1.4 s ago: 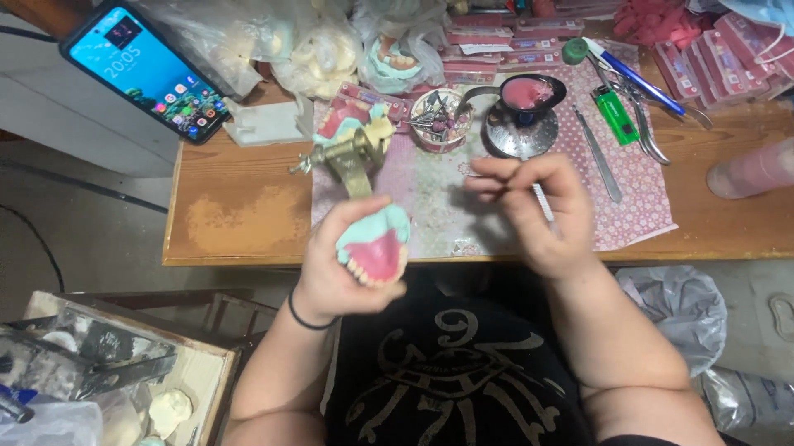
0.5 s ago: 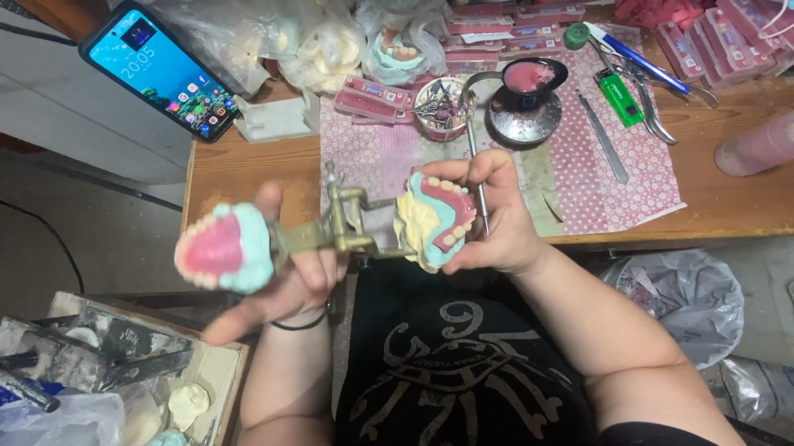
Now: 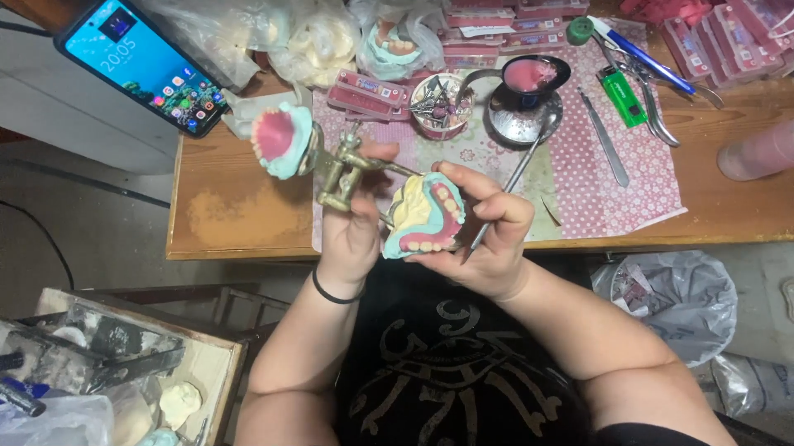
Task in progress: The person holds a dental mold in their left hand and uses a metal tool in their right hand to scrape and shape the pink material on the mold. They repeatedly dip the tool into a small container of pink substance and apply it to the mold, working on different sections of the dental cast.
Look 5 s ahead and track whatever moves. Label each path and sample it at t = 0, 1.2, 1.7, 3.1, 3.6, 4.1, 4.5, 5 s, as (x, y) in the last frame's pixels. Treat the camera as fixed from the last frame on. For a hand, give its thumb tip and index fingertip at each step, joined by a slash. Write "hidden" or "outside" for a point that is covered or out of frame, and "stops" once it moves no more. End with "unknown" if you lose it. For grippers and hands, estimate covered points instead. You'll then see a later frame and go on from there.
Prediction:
brass articulator with dental casts: (344, 176) (412, 96) (410, 102) (419, 96) stops
metal wax spatula: (509, 186) (639, 95) (528, 154) (614, 104) (507, 166) (631, 85) (627, 94) (507, 173)
left hand: (350, 205)/(379, 149) (425, 118)/(435, 101) (422, 119)/(433, 110) (433, 116)/(429, 117) (433, 113)/(436, 101) (429, 107)/(425, 118) (429, 106)/(419, 119) (430, 106)/(437, 104)
right hand: (410, 258)/(483, 216) (639, 83)/(626, 85) (532, 151)/(523, 148) (625, 87)/(598, 94) (493, 161)/(486, 161) (649, 68)/(627, 75) (626, 80)/(609, 83) (485, 169)/(479, 167)

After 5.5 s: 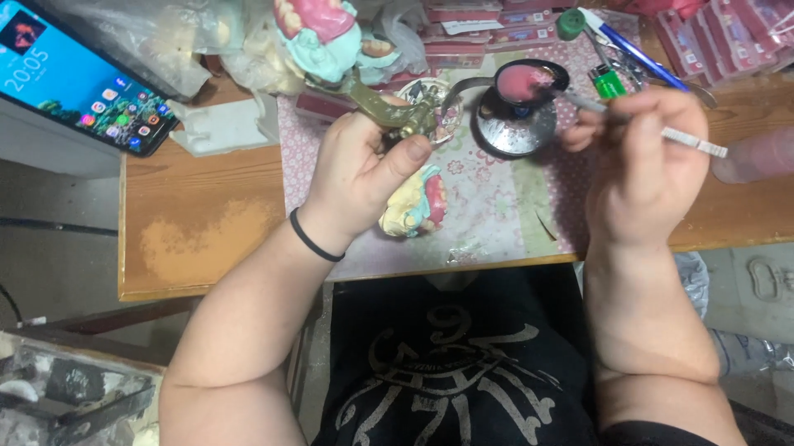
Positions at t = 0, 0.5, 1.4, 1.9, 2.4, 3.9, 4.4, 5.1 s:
brass articulator with dental casts: (404, 119) (403, 119) (405, 123) (397, 122) (404, 137) (404, 160) (397, 165) (426, 210)
metal wax spatula: (639, 123) (639, 124) (591, 202) (634, 108) (517, 206) (513, 201) (643, 136) (640, 132)
left hand: (423, 142)/(427, 129) (423, 146)/(417, 134) (427, 154)/(421, 127) (422, 154)/(411, 116) (437, 184)/(414, 115) (449, 220)/(413, 124) (451, 215)/(422, 133) (468, 238)/(441, 161)
right hand: (644, 106)/(622, 107) (639, 108)/(615, 108) (557, 195)/(544, 181) (647, 95)/(628, 93) (496, 208)/(487, 195) (501, 203)/(487, 193) (638, 119)/(620, 117) (642, 119)/(617, 119)

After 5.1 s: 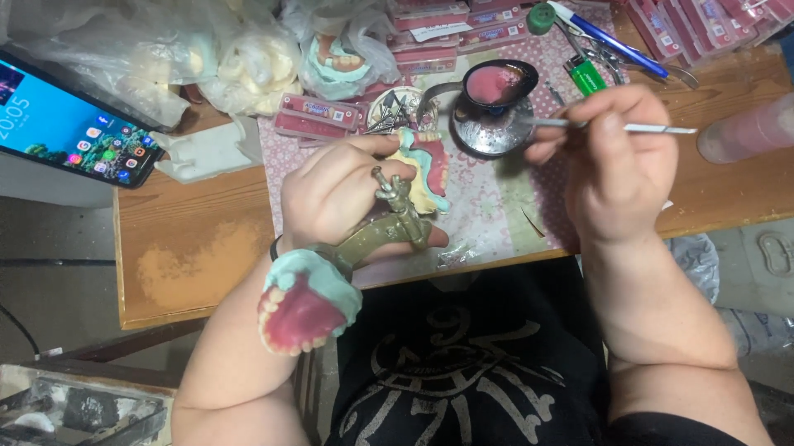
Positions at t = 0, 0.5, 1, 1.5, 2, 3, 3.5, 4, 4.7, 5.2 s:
brass articulator with dental casts: (392, 223) (398, 229) (398, 226) (397, 229) (402, 234) (401, 234) (404, 231) (402, 229) (408, 229) (404, 222)
metal wax spatula: (602, 125) (503, 199) (618, 98) (586, 134) (511, 189) (519, 167) (594, 141) (608, 98) (522, 176) (617, 96)
left hand: (434, 248)/(404, 172) (439, 247)/(422, 175) (444, 247)/(419, 168) (420, 180)/(423, 166) (425, 176)/(430, 175) (416, 182)/(419, 190) (412, 172)/(419, 190) (405, 167)/(420, 186) (422, 169)/(426, 189) (407, 160)/(424, 174)
right hand: (601, 113)/(580, 114) (482, 196)/(472, 191) (627, 80)/(609, 83) (579, 125)/(560, 129) (492, 188)/(482, 181) (511, 168)/(496, 162) (569, 134)/(553, 132) (612, 82)/(596, 84) (494, 171)/(488, 167) (628, 82)/(609, 82)

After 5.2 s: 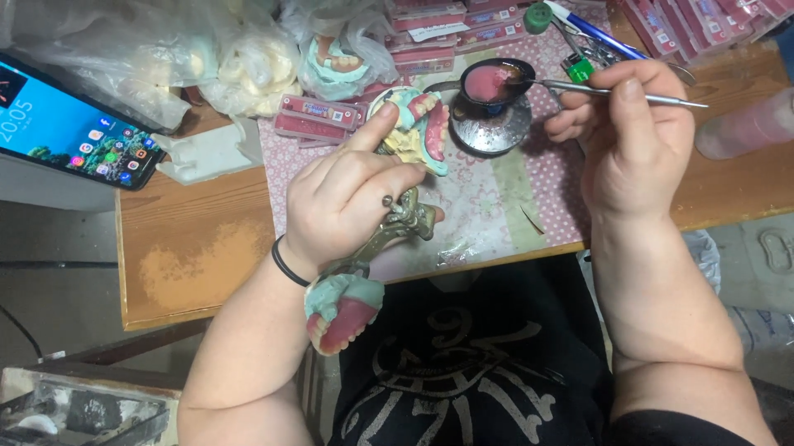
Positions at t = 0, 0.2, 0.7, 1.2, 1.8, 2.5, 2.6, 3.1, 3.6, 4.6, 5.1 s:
metal wax spatula: (612, 93) (602, 94) (567, 120) (499, 153) (604, 82) (519, 141) (491, 155) (578, 122) (599, 96) (468, 178) (620, 99)
left hand: (404, 158)/(421, 172) (412, 170)/(419, 169) (408, 169)/(417, 179) (414, 178)/(422, 177) (390, 154)/(408, 171) (393, 154)/(408, 168) (405, 169)/(411, 170) (416, 195)/(410, 166) (407, 231)/(402, 166) (417, 240)/(406, 166) (425, 236)/(401, 167)
right hand: (622, 78)/(604, 79) (613, 79)/(593, 83) (570, 107)/(554, 110) (485, 151)/(477, 151) (616, 65)/(598, 70) (506, 135)/(496, 137) (475, 151)/(466, 151) (558, 112)/(546, 109) (607, 83)/(592, 85) (451, 172)/(445, 167) (632, 83)/(612, 81)

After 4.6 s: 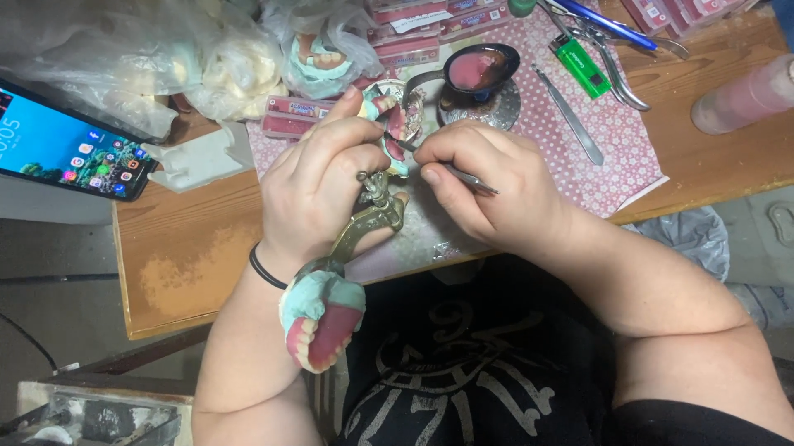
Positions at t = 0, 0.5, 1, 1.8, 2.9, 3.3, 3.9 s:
metal wax spatula: (449, 170) (601, 80) (584, 80) (448, 171) (538, 127) (458, 178) (580, 116)
left hand: (395, 236)/(385, 161) (406, 231)/(380, 163) (406, 226)/(381, 164) (401, 233)/(381, 164) (417, 205)/(380, 166) (412, 221)/(382, 165) (413, 225)/(379, 166)
right hand: (430, 165)/(426, 160) (611, 62)/(593, 61) (596, 65)/(578, 67) (433, 168)/(425, 161) (523, 121)/(510, 117) (440, 177)/(431, 167) (571, 107)/(560, 102)

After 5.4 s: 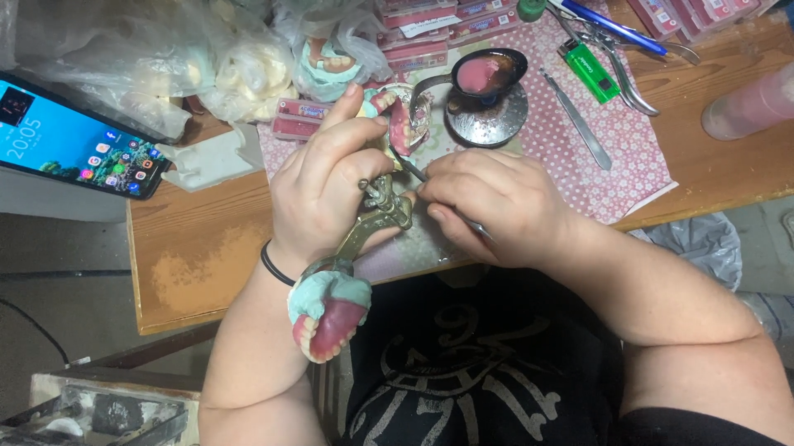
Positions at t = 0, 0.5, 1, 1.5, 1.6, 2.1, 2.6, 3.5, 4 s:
metal wax spatula: (437, 193) (596, 87) (586, 100) (469, 184) (468, 190) (481, 187) (588, 83) (497, 170) (475, 176)
left hand: (409, 232)/(389, 166) (418, 207)/(385, 166) (419, 202)/(384, 166) (409, 228)/(385, 165) (408, 224)/(385, 165) (422, 203)/(384, 166) (419, 214)/(385, 169) (370, 153)/(383, 168) (414, 220)/(386, 172)
right hand: (434, 206)/(426, 191) (604, 71)/(583, 71) (595, 82)/(569, 88) (453, 185)/(440, 177) (454, 192)/(443, 182) (472, 190)/(462, 181) (596, 61)/(579, 70) (495, 171)/(479, 164) (463, 180)/(449, 166)

